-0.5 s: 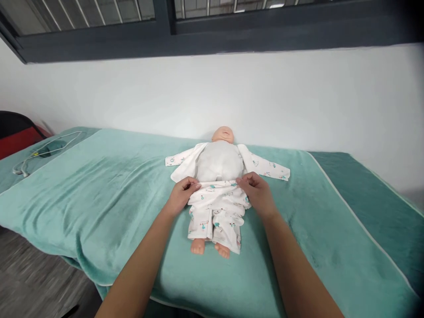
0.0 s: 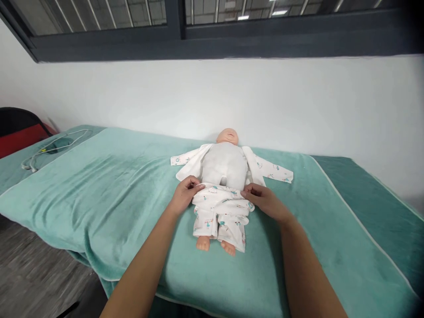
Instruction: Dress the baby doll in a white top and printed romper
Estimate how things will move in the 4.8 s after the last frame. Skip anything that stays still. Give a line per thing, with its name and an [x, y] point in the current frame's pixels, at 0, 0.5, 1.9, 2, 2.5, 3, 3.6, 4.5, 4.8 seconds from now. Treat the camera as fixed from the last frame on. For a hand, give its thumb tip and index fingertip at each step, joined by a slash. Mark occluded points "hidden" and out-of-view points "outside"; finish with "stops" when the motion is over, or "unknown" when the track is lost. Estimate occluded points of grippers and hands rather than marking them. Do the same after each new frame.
white printed romper: [222, 212] [221, 210] [222, 198] [222, 198] [224, 194] [228, 191] [226, 194] [225, 197] [225, 198]
left hand: [204, 185]/[198, 187] [199, 187]/[200, 187] [207, 174]/[208, 172] [208, 177]/[209, 172] [207, 177]/[209, 171] [211, 169]/[208, 173] [214, 172]/[212, 167] [206, 171]/[206, 167] [205, 167]/[205, 166]
right hand: [241, 191]/[247, 198] [245, 187]/[245, 189] [244, 175]/[247, 182] [244, 177]/[245, 182] [243, 176]/[240, 181] [242, 167]/[240, 169] [242, 172]/[242, 168] [243, 174]/[246, 171] [246, 173]/[245, 170]

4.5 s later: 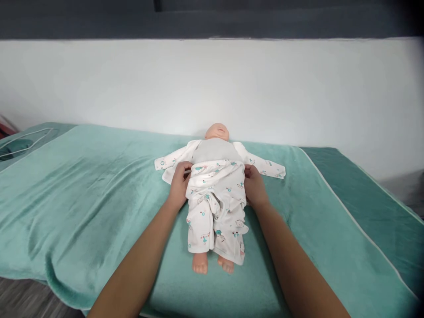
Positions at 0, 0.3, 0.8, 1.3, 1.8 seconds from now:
left hand: [195, 172]/[195, 168] [194, 168]/[193, 167] [199, 164]/[198, 161] [198, 151]/[194, 153] [206, 152]/[205, 152]
right hand: [235, 173]/[239, 169] [238, 171]/[237, 169] [240, 167]/[241, 166] [231, 152]/[234, 155] [229, 152]/[232, 155]

